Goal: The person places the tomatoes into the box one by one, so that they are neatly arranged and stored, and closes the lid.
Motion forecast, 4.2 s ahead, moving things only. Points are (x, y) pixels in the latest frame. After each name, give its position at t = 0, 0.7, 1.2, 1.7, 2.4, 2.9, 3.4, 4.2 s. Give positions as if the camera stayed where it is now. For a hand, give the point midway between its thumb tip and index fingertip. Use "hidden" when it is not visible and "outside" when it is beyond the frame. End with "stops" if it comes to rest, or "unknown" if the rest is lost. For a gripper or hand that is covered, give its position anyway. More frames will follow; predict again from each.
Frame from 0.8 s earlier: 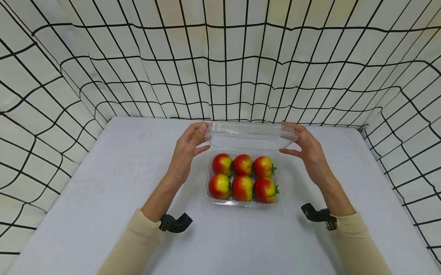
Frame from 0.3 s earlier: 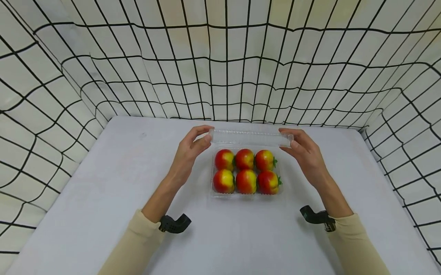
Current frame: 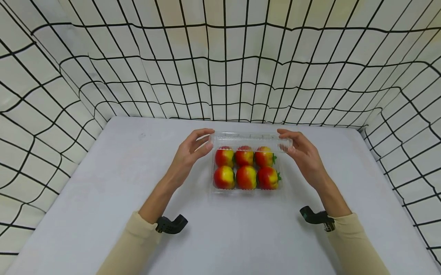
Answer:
left hand: (204, 139) (207, 158) (206, 163) (205, 165) (204, 169) (204, 170) stops
right hand: (274, 143) (271, 155) (271, 161) (270, 164) (272, 169) (273, 172) (274, 176) (275, 177)

